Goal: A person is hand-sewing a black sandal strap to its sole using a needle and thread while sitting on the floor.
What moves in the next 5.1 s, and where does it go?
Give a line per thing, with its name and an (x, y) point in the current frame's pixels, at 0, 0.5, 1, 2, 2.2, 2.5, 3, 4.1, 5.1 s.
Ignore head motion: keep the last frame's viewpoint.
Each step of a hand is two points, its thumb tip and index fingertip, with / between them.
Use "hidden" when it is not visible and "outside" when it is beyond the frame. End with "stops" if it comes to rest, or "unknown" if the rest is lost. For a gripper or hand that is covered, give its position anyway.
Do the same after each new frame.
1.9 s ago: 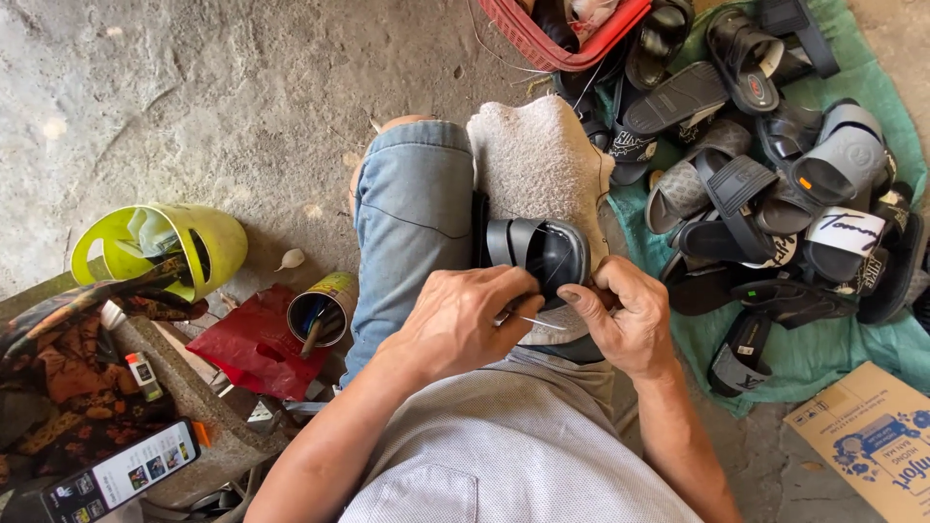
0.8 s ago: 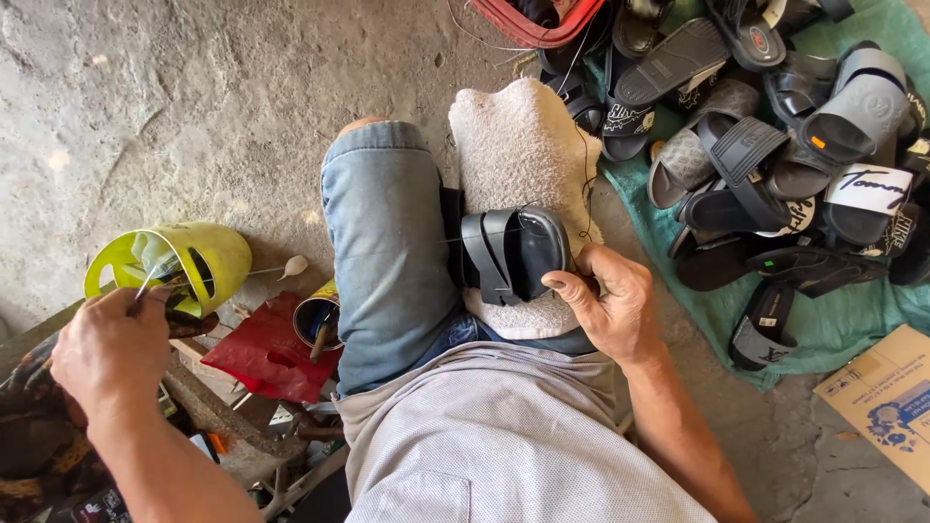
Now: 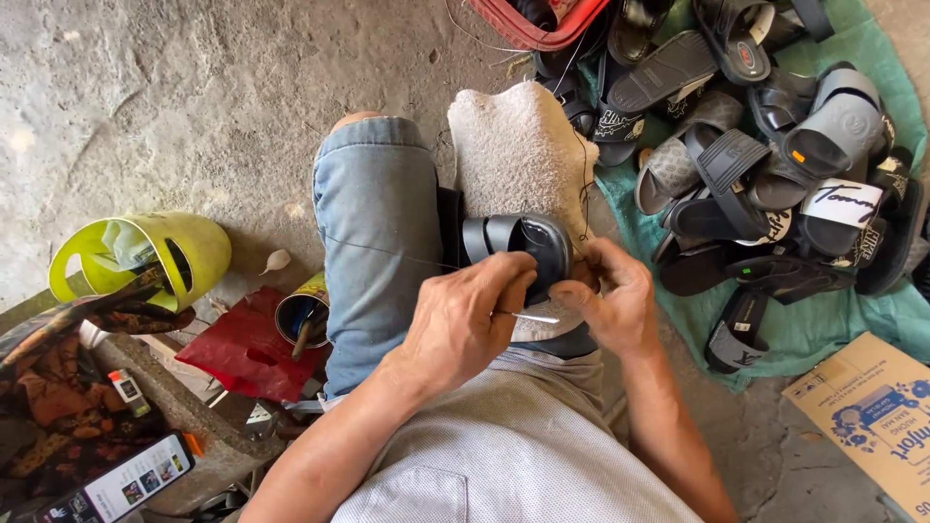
black strapped sandal: (511, 244) (514, 249) (518, 251) (514, 242) (512, 238) (511, 236) (521, 234) (447, 276) (501, 265)
sewing awl with metal needle: (523, 317) (528, 325) (536, 328) (531, 226) (531, 222) (530, 221) (545, 219) (391, 263) (482, 229)
thin dark sewing thread: (414, 259) (603, 233) (594, 211) (607, 200) (607, 200) (607, 200) (607, 200) (606, 238) (571, 235)
left hand: (528, 273)/(538, 271) (529, 284)/(561, 263) (532, 288)/(569, 261) (487, 261)/(528, 223) (490, 257)/(532, 220) (485, 258)/(529, 220) (492, 248)/(543, 214) (397, 266)/(404, 254) (485, 240)/(491, 233)
right hand: (544, 291)/(574, 283) (760, 225)/(723, 222) (540, 299)/(570, 274) (562, 237)/(564, 245) (554, 231)/(558, 248) (558, 230)/(562, 248) (555, 232)/(568, 254) (685, 248)/(683, 223) (596, 291)/(575, 286)

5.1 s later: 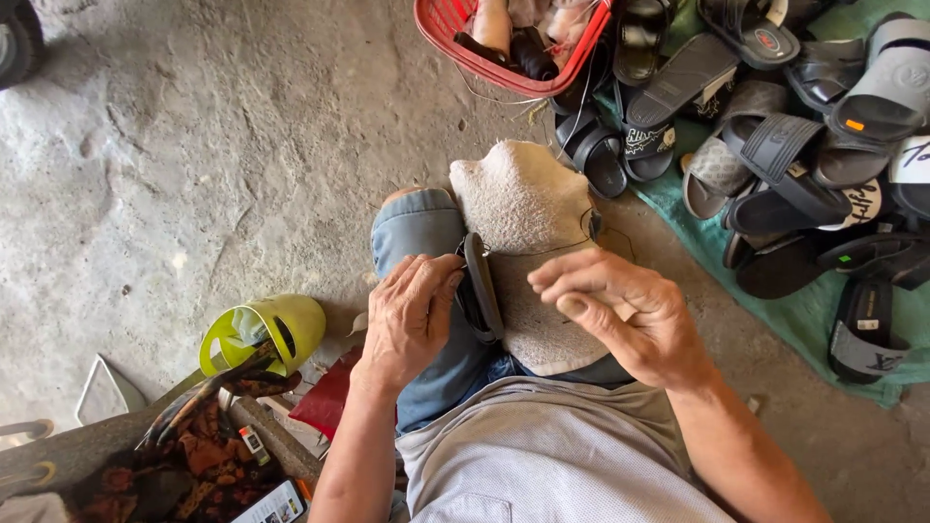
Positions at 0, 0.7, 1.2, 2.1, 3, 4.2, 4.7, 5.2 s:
black strapped sandal: (478, 288) (476, 288) (482, 294) (457, 306) (416, 306) (536, 320) (486, 288) (528, 313)
sewing awl with metal needle: (456, 260) (460, 264) (465, 271) (388, 325) (367, 338) (457, 307) (484, 347) (555, 387)
thin dark sewing thread: (538, 251) (513, 272) (505, 268) (411, 305) (539, 258) (532, 243) (570, 285) (601, 264)
left hand: (458, 269)/(467, 262) (460, 267)/(467, 268) (468, 274)/(474, 267) (390, 322)/(382, 352) (391, 316)/(392, 305) (497, 324)/(508, 289) (507, 302)/(488, 293) (579, 348)/(513, 318)
right hand: (565, 298)/(544, 296) (549, 292)/(531, 290) (520, 280)/(489, 248) (456, 341)/(419, 275) (399, 348)/(384, 256) (569, 319)/(581, 271) (571, 297)/(565, 306) (711, 233)/(697, 292)

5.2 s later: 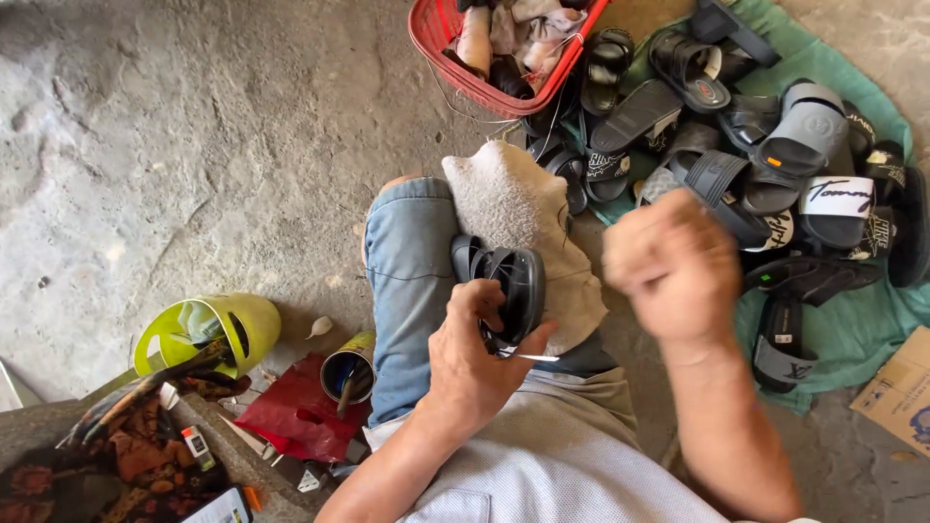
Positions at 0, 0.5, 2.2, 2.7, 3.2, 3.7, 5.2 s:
black strapped sandal: (506, 288) (466, 299) (604, 240) (583, 249) (556, 260) (518, 277) (525, 270)
sewing awl with metal needle: (529, 356) (494, 386) (586, 325) (573, 310) (559, 293) (543, 274) (502, 281)
thin dark sewing thread: (570, 247) (547, 268) hidden hidden hidden hidden hidden
left hand: (549, 323)/(493, 290) (495, 336)/(463, 295) (571, 325)/(575, 307) (544, 282)/(557, 265) (481, 280)/(466, 249) (517, 315)/(538, 278) (521, 293)/(544, 292)
right hand: (662, 209)/(651, 260) (712, 213)/(697, 204) (658, 265)/(640, 255) unknown

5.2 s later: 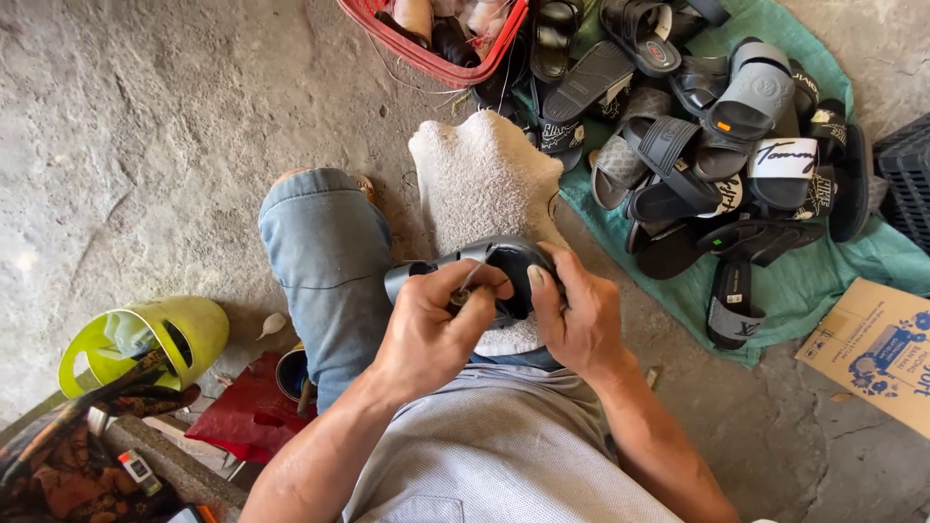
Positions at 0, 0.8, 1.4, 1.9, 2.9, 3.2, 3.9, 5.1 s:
black strapped sandal: (487, 273) (375, 331) (356, 342) (375, 335) (494, 270) (494, 280) (477, 286) (546, 285)
sewing awl with metal needle: (464, 288) (320, 378) (295, 370) (308, 362) (469, 296) (501, 280) (629, 375) (471, 233)
thin dark sewing thread: hidden hidden (481, 324) (348, 351) (338, 275) (386, 274) (403, 300) (438, 227)
left hand: (484, 299)/(508, 296) (355, 365)/(357, 349) (329, 350)/(340, 346) (340, 349)/(349, 343) (525, 301)/(515, 319) (554, 274)/(537, 303) (611, 349)/(585, 347) (444, 263)/(473, 235)
right hand: (534, 271)/(524, 253) (386, 382)/(366, 345) (358, 358)/(348, 355) (431, 322)/(441, 353) (540, 284)/(536, 266) (553, 279)/(542, 261) (529, 280)/(534, 254) (565, 178)/(556, 226)

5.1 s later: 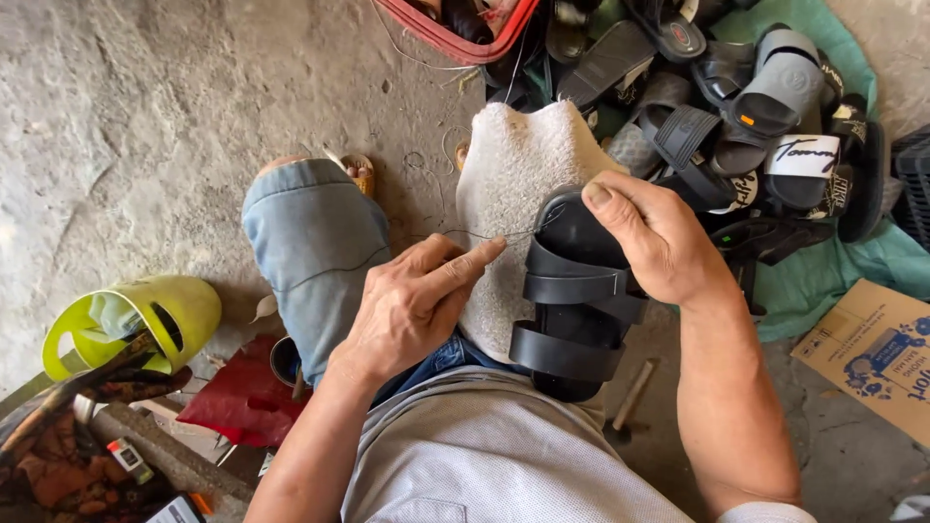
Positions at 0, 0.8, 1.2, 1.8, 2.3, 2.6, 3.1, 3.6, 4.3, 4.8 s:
sewing awl with metal needle: (501, 240) (531, 234) (525, 229) (524, 229) (534, 229) (535, 249) (480, 219) (534, 227) (556, 226) (513, 214)
thin dark sewing thread: (465, 232) (544, 222) (543, 224) (537, 226) (535, 237) (537, 236) (502, 230) (364, 255) (375, 262) (383, 261)
left hand: (470, 271)/(503, 243) (481, 253)/(523, 228) (473, 259)/(514, 224) (479, 249)/(518, 217) (470, 251)/(524, 225) (463, 258)/(519, 240) (457, 241)/(472, 223) (551, 243)/(549, 235) (539, 227)/(547, 198) (553, 228)/(553, 229)
right hand: (603, 180)/(588, 230) (591, 194)/(589, 245) (588, 205)/(589, 239) (587, 205)/(592, 242) (579, 210)/(588, 245) (582, 208)/(590, 244) (577, 205)/(585, 241) stops

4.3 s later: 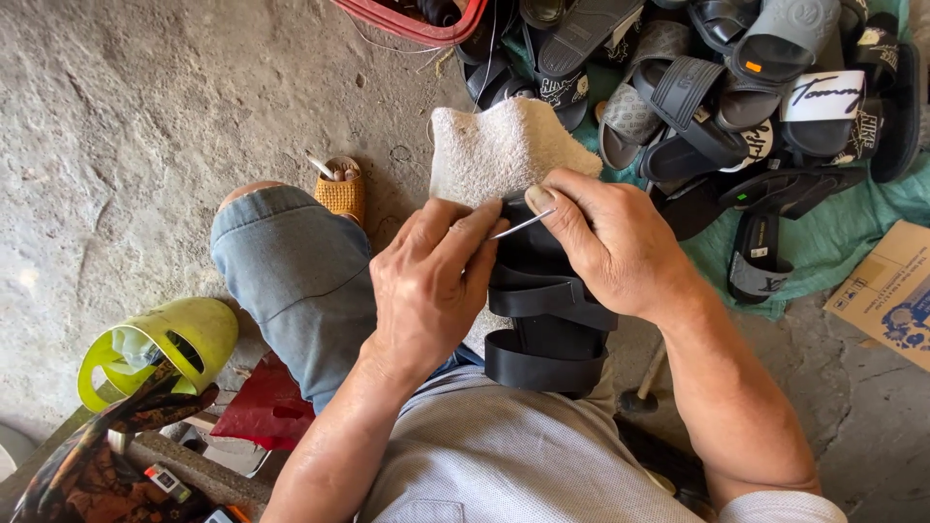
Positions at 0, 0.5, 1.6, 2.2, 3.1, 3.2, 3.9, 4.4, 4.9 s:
sewing awl with metal needle: (511, 230) (460, 223) (482, 219) (489, 214) (481, 220) (481, 219) (469, 196) (483, 201) (491, 192)
thin dark sewing thread: (312, 298) (319, 297) (506, 221) (505, 220) (326, 297) (325, 296) hidden hidden hidden
left hand: (494, 231)/(496, 201) (506, 235)/(508, 234) (451, 247)/(480, 219) (440, 246)/(477, 212) (487, 242)/(469, 234) (496, 247)/(475, 221) (494, 208)/(498, 206) (485, 221)/(505, 167) (495, 213)/(499, 189)
right hand: (538, 198)/(557, 227) (536, 198)/(552, 207) stops

